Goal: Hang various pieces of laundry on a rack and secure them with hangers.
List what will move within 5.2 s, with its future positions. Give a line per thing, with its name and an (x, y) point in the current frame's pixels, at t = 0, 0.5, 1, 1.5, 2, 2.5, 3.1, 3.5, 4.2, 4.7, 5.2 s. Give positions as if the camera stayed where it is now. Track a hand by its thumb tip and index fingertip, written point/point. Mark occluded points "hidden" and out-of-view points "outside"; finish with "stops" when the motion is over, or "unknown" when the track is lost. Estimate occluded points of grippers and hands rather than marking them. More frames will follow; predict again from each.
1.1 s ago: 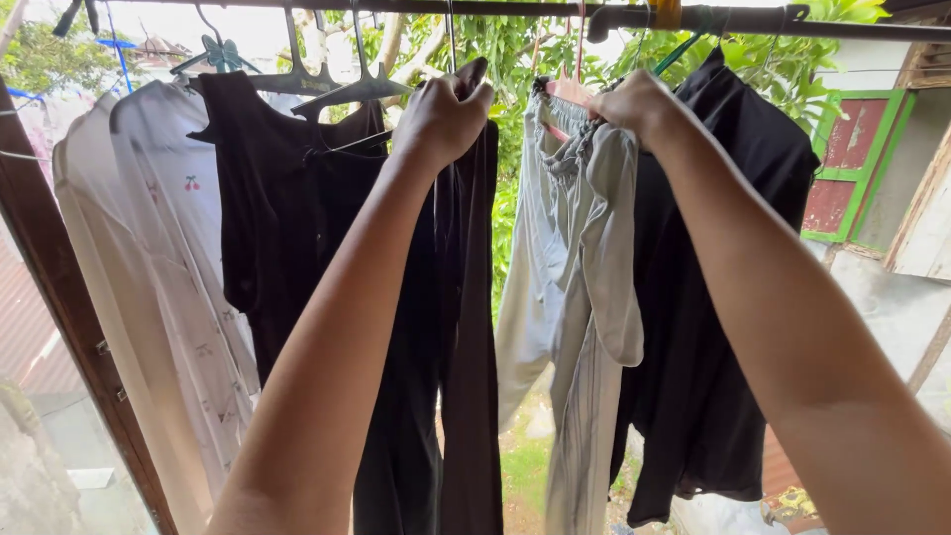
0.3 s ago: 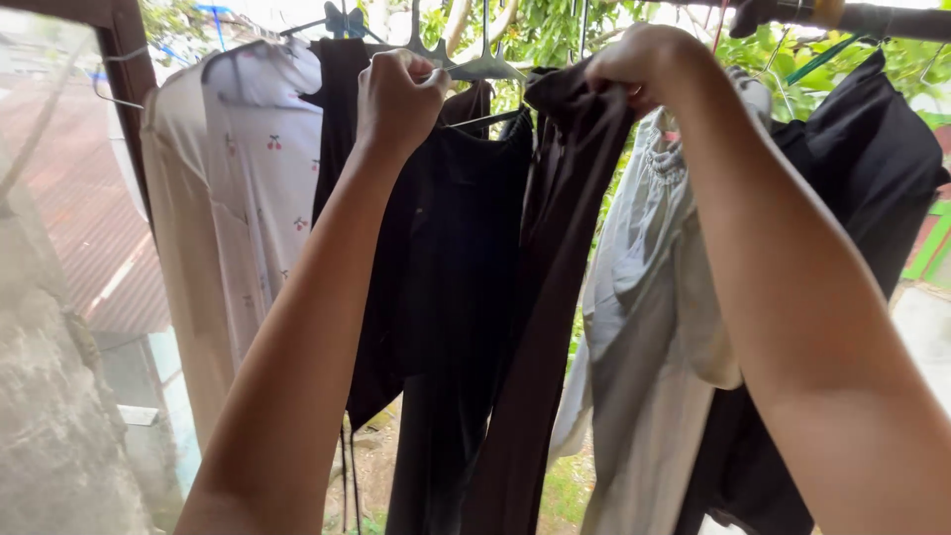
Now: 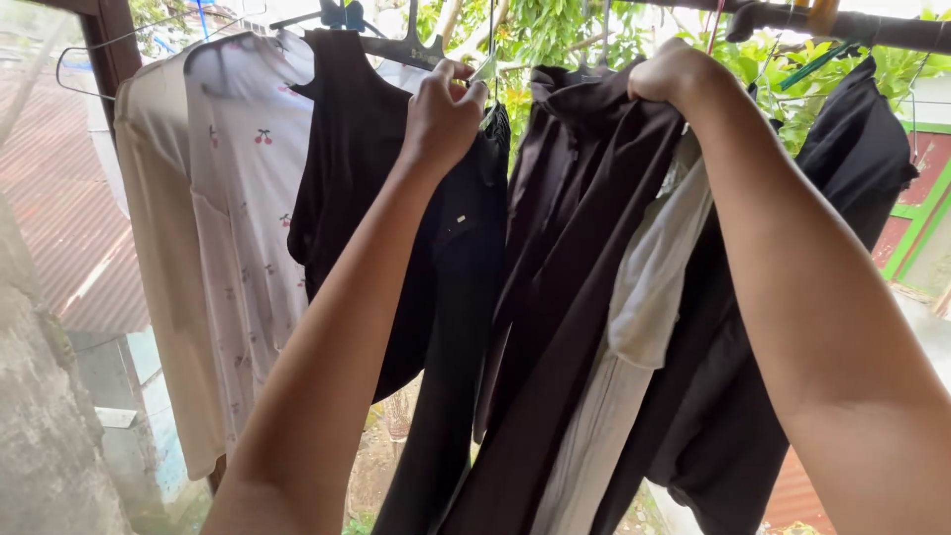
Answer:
dark brown trousers: (572, 282) (618, 272) (510, 278) stops
black trousers: (453, 327) (474, 315) (474, 315) (493, 300) (462, 327) stops
dark sleeveless top: (357, 208) (401, 241) (405, 226) (415, 238) (435, 249) (467, 228) (453, 259) stops
white cherry-print shirt: (250, 223) (250, 223) (250, 223) (250, 223) (329, 204) (333, 205) (396, 239) (392, 218) (421, 226) (396, 239) (416, 293)
cream long-sleeved shirt: (161, 267) (161, 267) (161, 267) (161, 267) (161, 267) (161, 267) (275, 237) (292, 286) (339, 281) (313, 283) (314, 295)
left hand: (478, 87)/(469, 74) (457, 48)/(457, 83) (388, 38)/(364, 41) (430, 56)/(422, 62) (351, 56)/(326, 63) (338, 53)/(339, 75) (273, 96)/(262, 106) (326, 85)/(330, 104) (366, 83)/(342, 93) (329, 157)/(331, 164) (419, 435)/(403, 401)
right hand: (632, 92)/(656, 82) (650, 90)/(682, 72) (477, 80)/(475, 92) (558, 84)/(547, 98) (429, 49)/(461, 55) (527, 86)/(544, 87) (376, 69)/(388, 82) (418, 116)/(436, 117) (424, 78)/(438, 89) (423, 133)/(454, 109) (553, 434)/(531, 424)

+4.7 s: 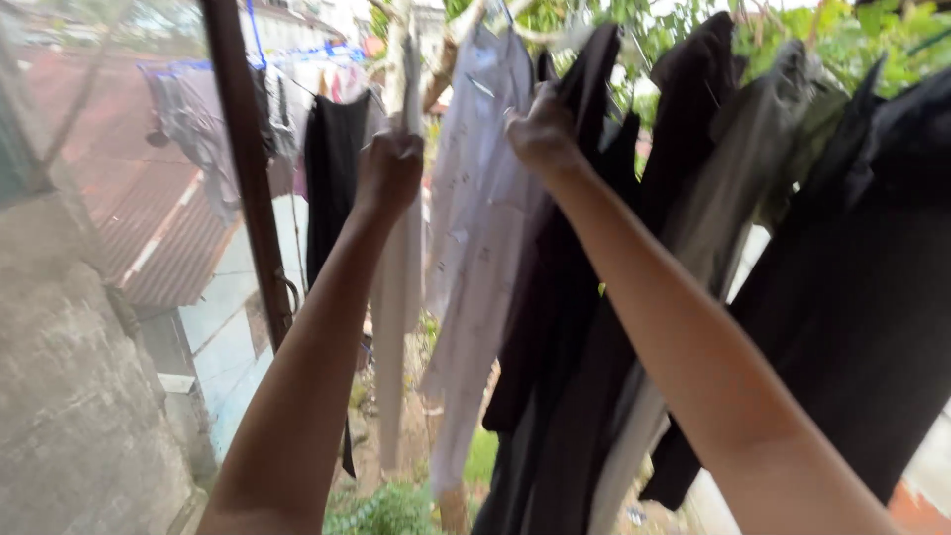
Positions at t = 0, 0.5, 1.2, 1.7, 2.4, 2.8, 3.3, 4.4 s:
white cherry-print shirt: (478, 223) (512, 280) (512, 280) hidden hidden hidden hidden hidden
cream long-sleeved shirt: (398, 267) (415, 282) hidden hidden hidden hidden hidden hidden
black long-sleeved shirt: (847, 297) (847, 297) (847, 297) (847, 297) (847, 297) (784, 302) (760, 275) (773, 313)
reddish-brown garment: hidden hidden hidden outside outside (943, 307) (910, 269) (889, 304)
left hand: (416, 139)/(415, 146) (517, 422)/(501, 389) outside outside outside (876, 316)/(851, 303) (771, 276)/(785, 273) (799, 161)/(821, 157)
right hand: (509, 112)/(540, 86) (655, 426)/(628, 414) outside outside outside outside (815, 411)/(821, 388) (776, 453)/(767, 405)

